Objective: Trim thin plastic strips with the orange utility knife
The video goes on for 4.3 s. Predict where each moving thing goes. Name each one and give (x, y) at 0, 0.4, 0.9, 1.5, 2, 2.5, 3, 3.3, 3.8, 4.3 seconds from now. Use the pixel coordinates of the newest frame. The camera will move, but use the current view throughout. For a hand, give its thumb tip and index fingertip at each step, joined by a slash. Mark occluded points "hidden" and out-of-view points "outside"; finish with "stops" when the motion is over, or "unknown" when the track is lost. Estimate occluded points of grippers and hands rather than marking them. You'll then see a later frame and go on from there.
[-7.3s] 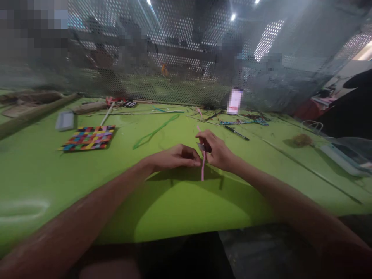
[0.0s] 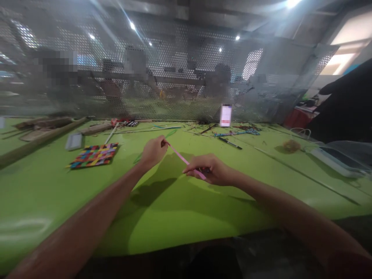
orange utility knife: (204, 169) (202, 162) (204, 163) (207, 163) (207, 161) (209, 158) (209, 159) (205, 162) stops
thin pink plastic strip: (181, 157) (172, 138) (175, 141) (184, 149) (178, 139) (187, 144) (183, 138) (191, 142) stops
left hand: (167, 145)/(168, 146) (164, 141)/(163, 136) (186, 145)/(188, 152) (187, 145)/(190, 147) (193, 151)/(194, 153) (196, 152)/(195, 156) (194, 151)/(192, 154) (199, 158)/(198, 161) stops
right hand: (189, 174)/(183, 175) (192, 161)/(185, 160) (193, 161)/(186, 164) (196, 160)/(190, 162) (197, 158)/(190, 160) (195, 157)/(200, 155) (200, 157)/(209, 163) (198, 161)/(204, 167) stops

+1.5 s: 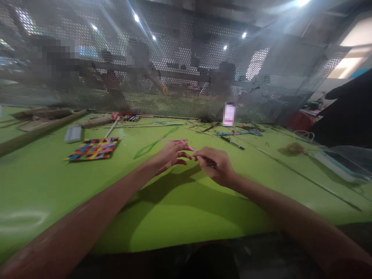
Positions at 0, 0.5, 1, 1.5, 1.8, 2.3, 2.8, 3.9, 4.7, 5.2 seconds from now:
thin pink plastic strip: (187, 146) (181, 136) (190, 142) (186, 135) (195, 141) stops
left hand: (190, 144)/(193, 145) (196, 149)/(197, 152) (200, 151)/(198, 154) (197, 149)/(195, 152) (202, 157)/(201, 160) stops
right hand: (199, 158)/(193, 160) (200, 157)/(192, 158) (198, 156)/(203, 153) (203, 156)/(212, 162) (201, 160)/(206, 167) (200, 161)/(205, 168) (199, 161)/(204, 168) (200, 160)/(203, 168) (198, 160)/(200, 168) (198, 160)/(198, 170)

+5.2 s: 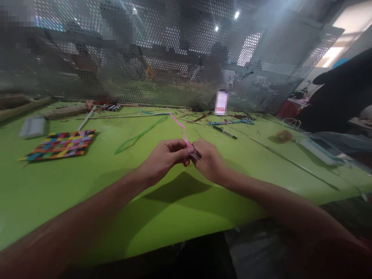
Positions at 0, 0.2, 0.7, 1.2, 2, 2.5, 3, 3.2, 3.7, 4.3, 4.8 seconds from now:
orange utility knife: (198, 154) (198, 154) (197, 155) (196, 155) (202, 146) (200, 147) (197, 152) (197, 148) (198, 140) (231, 119) hidden
thin pink plastic strip: (183, 130) (183, 127) (182, 128) (181, 125) (172, 128) (178, 130) (184, 137) (181, 137) (192, 147) (204, 175) (204, 187)
left hand: (195, 151)/(195, 153) (195, 152)/(195, 154) (195, 152)/(194, 153) (195, 153)/(194, 154) (186, 141)/(184, 143) (188, 149)/(187, 150) (190, 152)/(187, 156) (191, 157)/(188, 159) (194, 175)/(191, 176) (189, 219)/(190, 216) (179, 226)/(182, 225)
right hand: (190, 152)/(190, 162) (189, 152)/(190, 162) (188, 152)/(191, 162) (189, 153)/(189, 163) (191, 147)/(189, 146) (190, 148)/(189, 151) (189, 149)/(190, 152) (190, 148)/(191, 149) (197, 141)/(197, 143) (227, 117)/(227, 116) (265, 112)/(272, 114)

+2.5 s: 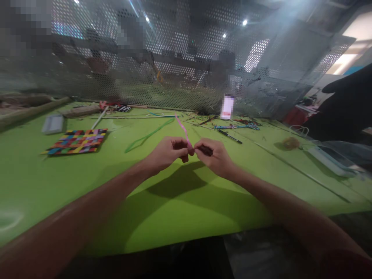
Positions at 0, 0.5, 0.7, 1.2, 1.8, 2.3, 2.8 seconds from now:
orange utility knife: (206, 150) (202, 154) (203, 151) (203, 144) (236, 124) hidden hidden
thin pink plastic strip: (185, 133) (190, 140) (188, 140) (198, 150) (209, 178) (209, 190) (209, 191)
left hand: (194, 151)/(193, 153) (195, 155)/(193, 158) (197, 159)/(194, 161) (199, 177)/(196, 178) (194, 220)/(194, 217) (183, 226)/(186, 225) (184, 229)/(188, 224)
right hand: (196, 151)/(194, 154) (195, 151)/(195, 154) (196, 151)/(197, 152) (202, 144)/(202, 146) (232, 121)/(233, 121) (271, 119)/(278, 120) (294, 134)/(300, 135)

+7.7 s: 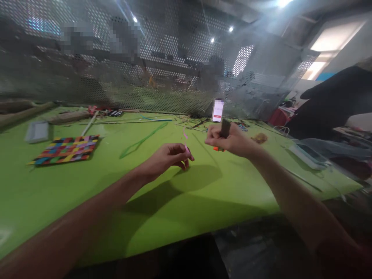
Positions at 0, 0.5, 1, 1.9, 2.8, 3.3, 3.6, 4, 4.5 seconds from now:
orange utility knife: (222, 135) (198, 167) stops
left hand: (192, 155)/(190, 158) (195, 161)/(193, 163) (195, 164)/(192, 166) stops
right hand: (205, 141)/(223, 142) (188, 167)/(193, 171) (189, 167)/(191, 171) stops

